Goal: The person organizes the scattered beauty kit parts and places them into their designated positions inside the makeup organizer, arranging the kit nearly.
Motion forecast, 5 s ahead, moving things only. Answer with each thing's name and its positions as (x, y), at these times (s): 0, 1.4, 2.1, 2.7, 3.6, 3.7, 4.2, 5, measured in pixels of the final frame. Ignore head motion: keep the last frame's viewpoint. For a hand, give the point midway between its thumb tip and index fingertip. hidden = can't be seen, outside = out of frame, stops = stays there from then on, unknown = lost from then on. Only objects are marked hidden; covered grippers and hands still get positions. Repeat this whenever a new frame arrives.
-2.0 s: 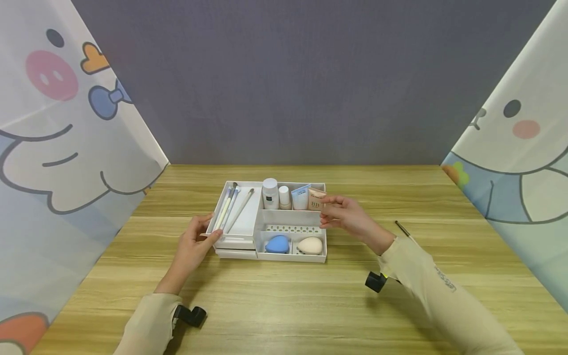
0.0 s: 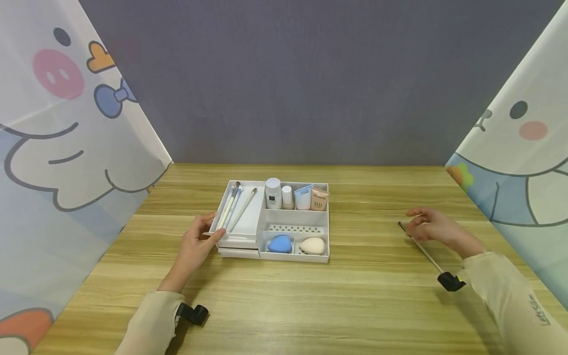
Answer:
thin cream-handled makeup brush with dark tip: (423, 249) (421, 248) (414, 247) (399, 242) (377, 231) (375, 229) (367, 225) (350, 214)
right hand: (413, 226) (417, 243) (408, 238) (396, 230) (380, 218) (379, 218) (370, 214) (354, 203)

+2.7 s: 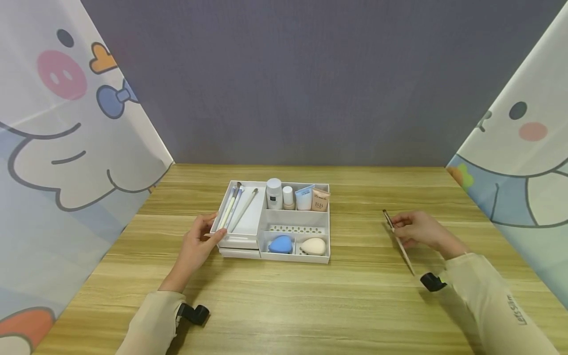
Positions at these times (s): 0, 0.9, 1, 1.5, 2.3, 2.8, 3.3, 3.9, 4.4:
thin cream-handled makeup brush with dark tip: (399, 243) (377, 232) (376, 230) (368, 225) (351, 215) (329, 212) (309, 215) (285, 219) (274, 222)
right hand: (397, 231) (381, 219) (380, 218) (371, 215) (354, 204) (331, 203) (309, 203) (281, 206) (267, 207)

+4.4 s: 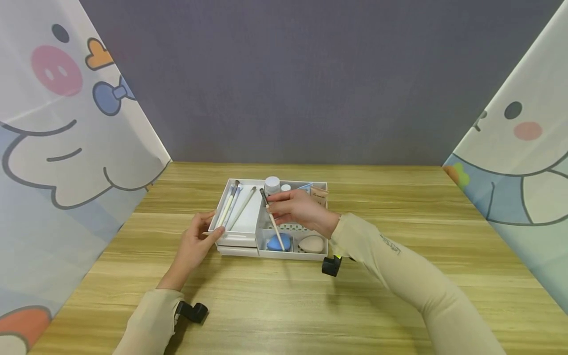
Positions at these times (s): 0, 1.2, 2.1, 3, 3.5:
thin cream-handled makeup brush with dark tip: (272, 220) (259, 213) (248, 199) (239, 209) (239, 209)
right hand: (265, 206) (250, 203) (242, 187) (240, 197) (241, 197)

